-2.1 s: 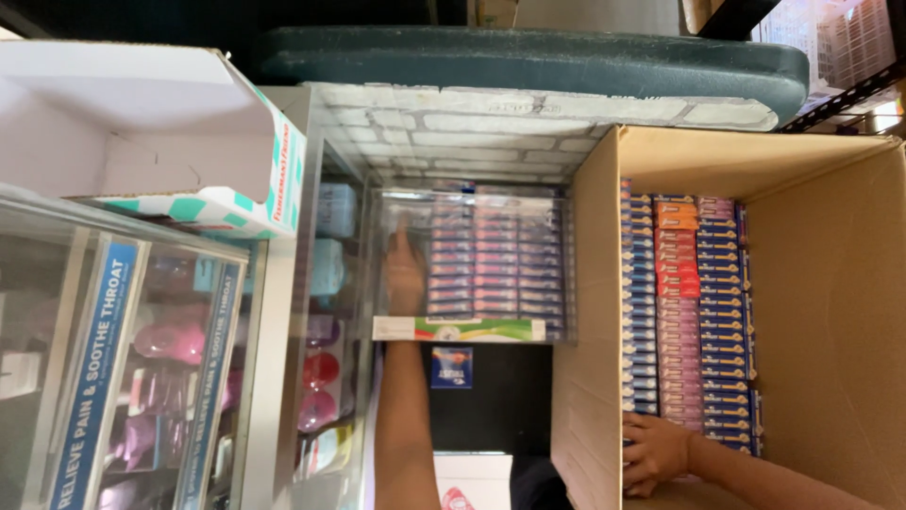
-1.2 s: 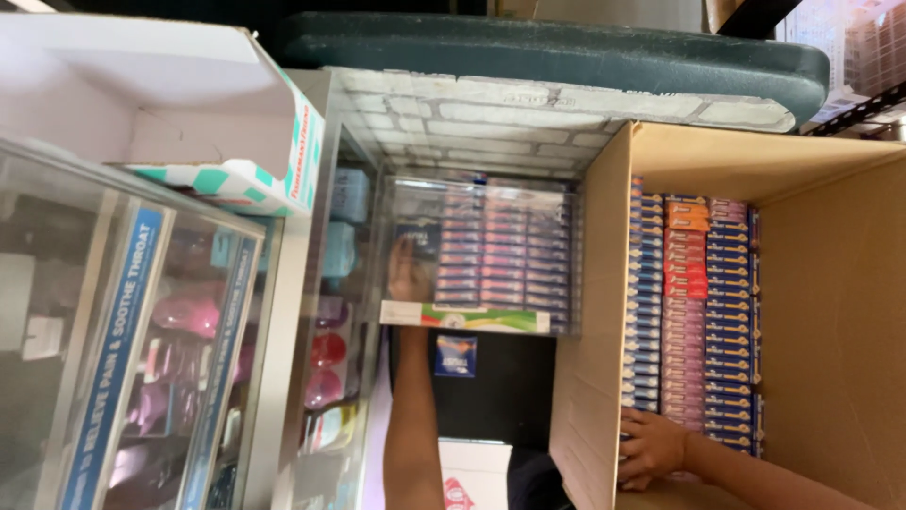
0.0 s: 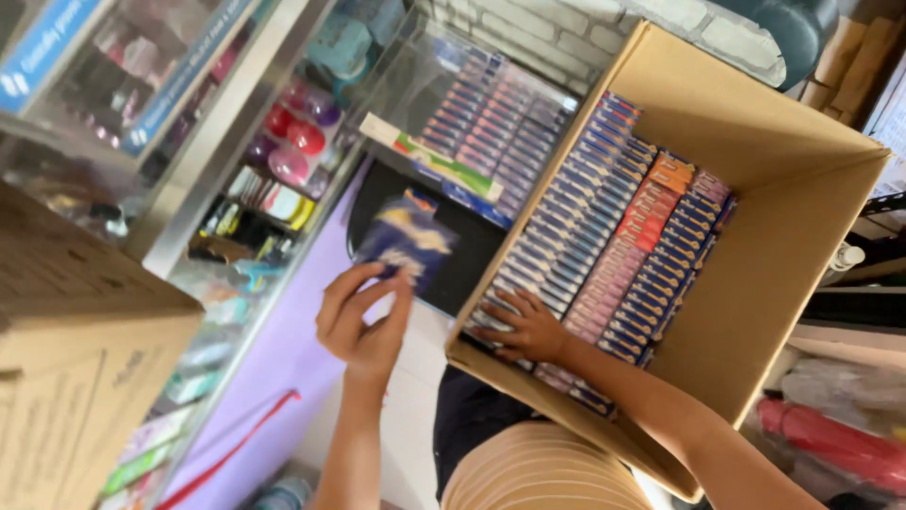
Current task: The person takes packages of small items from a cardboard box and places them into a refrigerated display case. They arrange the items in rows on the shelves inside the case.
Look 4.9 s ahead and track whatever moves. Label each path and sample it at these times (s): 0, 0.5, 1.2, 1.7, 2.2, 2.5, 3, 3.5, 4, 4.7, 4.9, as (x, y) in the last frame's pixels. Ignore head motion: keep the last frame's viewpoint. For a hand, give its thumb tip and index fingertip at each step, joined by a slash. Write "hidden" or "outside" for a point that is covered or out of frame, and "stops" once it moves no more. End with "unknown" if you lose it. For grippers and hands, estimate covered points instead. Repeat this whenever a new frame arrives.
dark blue Trust packet: (406, 242) (511, 318) (504, 327) (500, 323) hidden hidden hidden hidden hidden hidden hidden
left hand: (405, 273)/(390, 280) (498, 333)/(506, 336) (503, 317)/(505, 311) (506, 309)/(507, 306) (525, 307)/(550, 277) (516, 307)/(534, 271) (535, 280)/(543, 239) (575, 221)/(582, 184) (581, 210)/(578, 176) (590, 193)/(593, 149) (585, 192)/(602, 143)
right hand: (497, 354)/(478, 331) (506, 345)/(496, 313) (505, 350)/(491, 314) (500, 346)/(491, 316) (580, 224)/(597, 214) (558, 227)/(549, 229) (588, 196)/(586, 193) (605, 204)/(593, 174) (593, 186)/(594, 175) (610, 172)/(609, 144) (623, 169)/(609, 124)

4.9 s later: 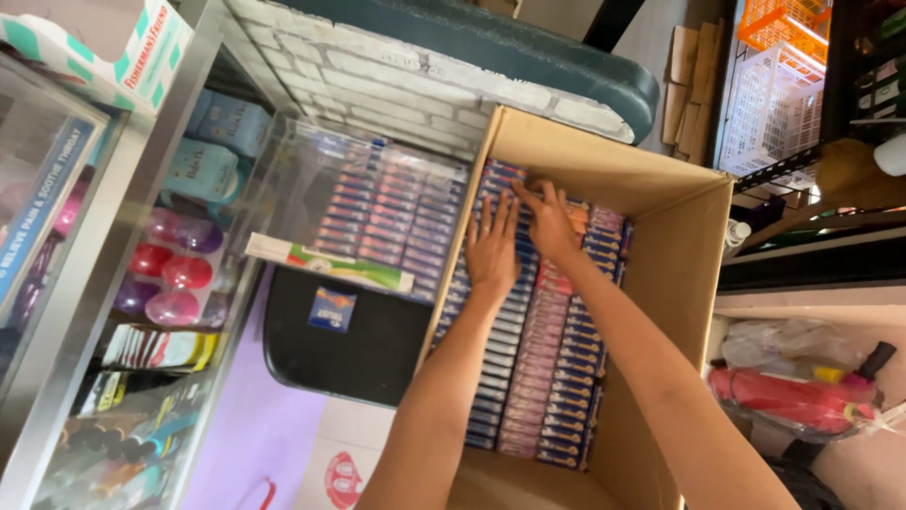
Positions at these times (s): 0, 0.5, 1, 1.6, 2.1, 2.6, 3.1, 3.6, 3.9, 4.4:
blue Trust packet: (328, 143) (328, 143) (328, 143) (328, 143) (328, 143) (328, 143) (328, 143) (328, 143) (328, 143) (329, 171)
left hand: (511, 245)/(513, 197) (509, 226)/(511, 190) (508, 230)/(510, 190) (508, 235)/(511, 189) (510, 237)/(513, 189) (511, 236)/(512, 190) (545, 278)/(546, 239) (290, 290)/(287, 276) (330, 250)/(327, 220) (339, 198)/(344, 169)
right hand: (540, 216)/(515, 178) (537, 210)/(530, 189) (545, 196)/(540, 171) (538, 198)/(530, 177) (581, 199)/(575, 178) (544, 196)/(544, 188) (500, 224)/(505, 201) (492, 228)/(505, 196) (501, 236)/(510, 198) (489, 250)/(491, 208)

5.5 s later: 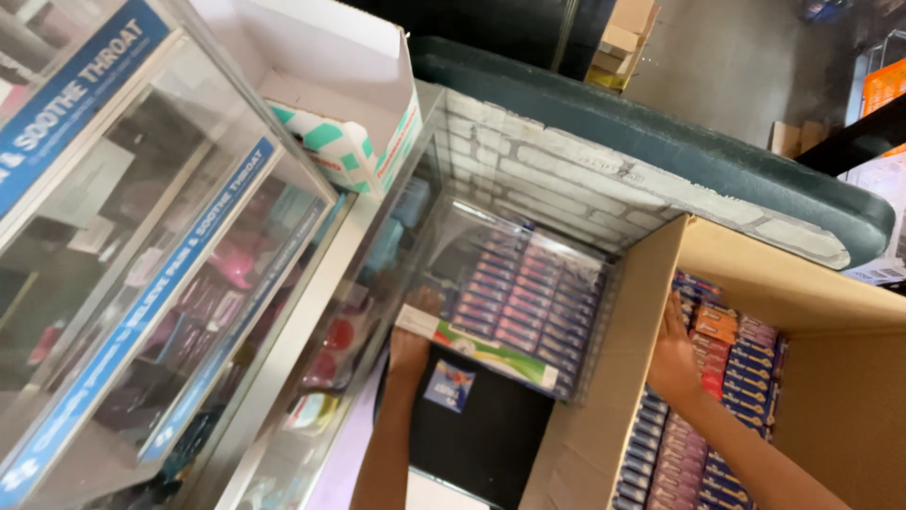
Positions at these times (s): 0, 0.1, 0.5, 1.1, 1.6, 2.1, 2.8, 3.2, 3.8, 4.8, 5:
blue Trust packet: (432, 297) (419, 321) (405, 438) (688, 356) (659, 326) (704, 325) (685, 357) stops
left hand: (433, 329)/(437, 301) (424, 344)/(427, 318) (391, 457)/(381, 443) (696, 350)/(707, 334) (641, 295)/(646, 320) (646, 304)/(641, 309) (660, 343)/(652, 298) (645, 341)/(643, 299) (653, 341)/(645, 300) (646, 339)/(638, 305) (641, 349)/(627, 308)
right hand: (632, 339)/(643, 297) (635, 338)/(646, 297) (638, 327)/(655, 300) (659, 299)/(642, 291) (675, 339)/(670, 292) (713, 336)/(711, 316) (657, 299)/(652, 283) (661, 289)/(657, 277) (666, 302)/(669, 289) (654, 303)/(659, 301) (652, 320)/(650, 309)

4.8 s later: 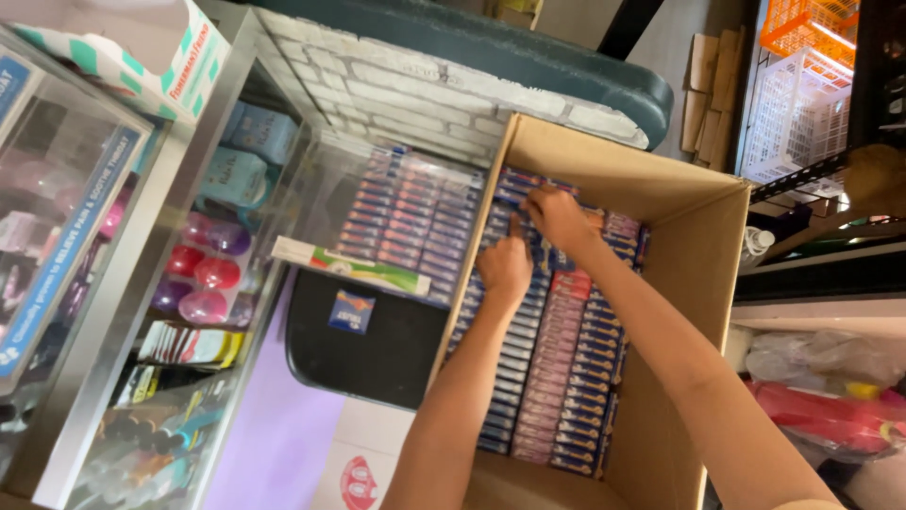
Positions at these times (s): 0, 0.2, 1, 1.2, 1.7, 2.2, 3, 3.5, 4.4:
blue Trust packet: (561, 258) (561, 258) (561, 258) (561, 258) (561, 258) (561, 258) (521, 211) (512, 218) (507, 228)
left hand: (521, 243)/(512, 213) (518, 253)/(503, 218) (512, 266)/(499, 224) (514, 264)/(501, 226) (515, 264)/(501, 227) (513, 262)/(500, 226) (513, 263)/(501, 228) (513, 262)/(501, 228) (518, 251)/(489, 217)
right hand: (525, 209)/(531, 206) (524, 224)/(523, 215) (527, 218)/(524, 215) (519, 226)/(522, 220) (530, 226)/(530, 213) (546, 223)/(545, 215) (535, 229)/(526, 185) (526, 228)/(519, 198) (520, 245)/(520, 237)

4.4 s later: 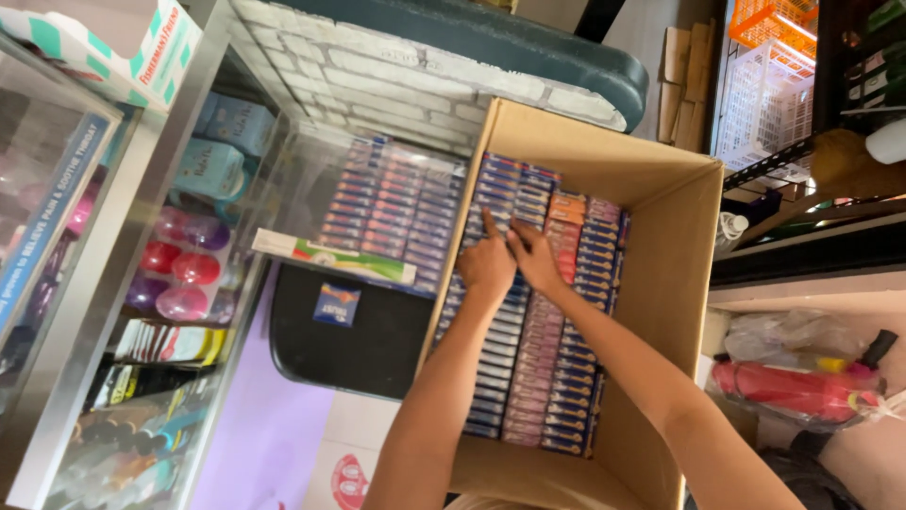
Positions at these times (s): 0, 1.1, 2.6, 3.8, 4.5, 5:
blue and orange Trust packet: (335, 305) (335, 305) (496, 275) (527, 174) hidden hidden
left hand: (508, 239)/(477, 206) (534, 232)/(533, 210) (457, 314)/(486, 253) (521, 206)/(530, 172) (521, 204)/(525, 174) (309, 293)/(313, 259)
right hand: (509, 233)/(509, 227) (541, 202)/(529, 204) (497, 292)/(493, 248) (539, 183)/(544, 177) (534, 183)/(530, 169) (539, 179)/(538, 181)

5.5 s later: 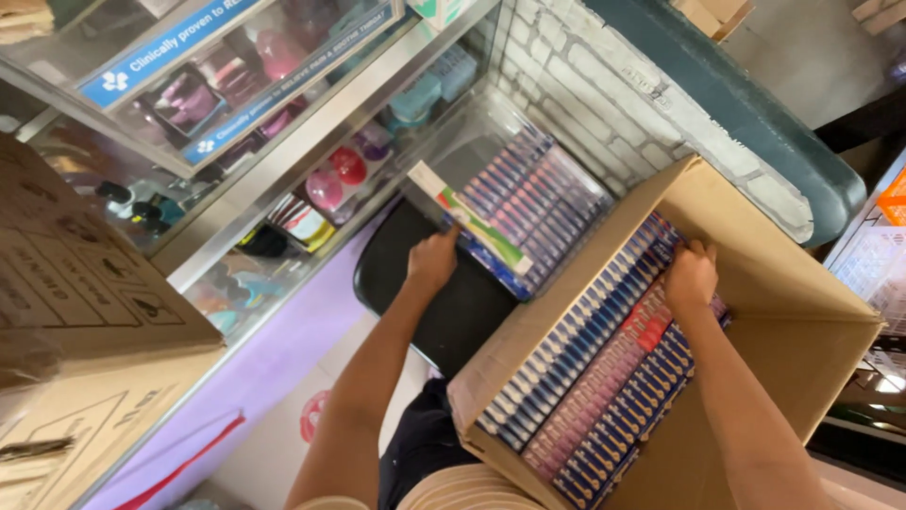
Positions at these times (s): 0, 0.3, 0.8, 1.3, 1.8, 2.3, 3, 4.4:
blue Trust packet: (456, 229) (447, 237) (433, 226) (677, 290) (665, 256) (671, 258) hidden hidden
blue Trust packet: (483, 255) (483, 255) (483, 255) (483, 255) (483, 255) (483, 255) (483, 255) (409, 242)
left hand: (448, 249)/(459, 222) (439, 246)/(444, 227) (436, 241)/(394, 217) (688, 288)/(693, 287) (660, 267)/(662, 257) (657, 260)/(658, 258) (622, 248)/(634, 232) (407, 258)/(403, 249)
right hand: (675, 263)/(676, 257) (678, 267)/(678, 259) (675, 276)/(678, 253) (663, 296)/(676, 264) (676, 290)/(674, 261) (679, 282)/(681, 262) (671, 267)/(671, 261) (672, 267)/(676, 258)

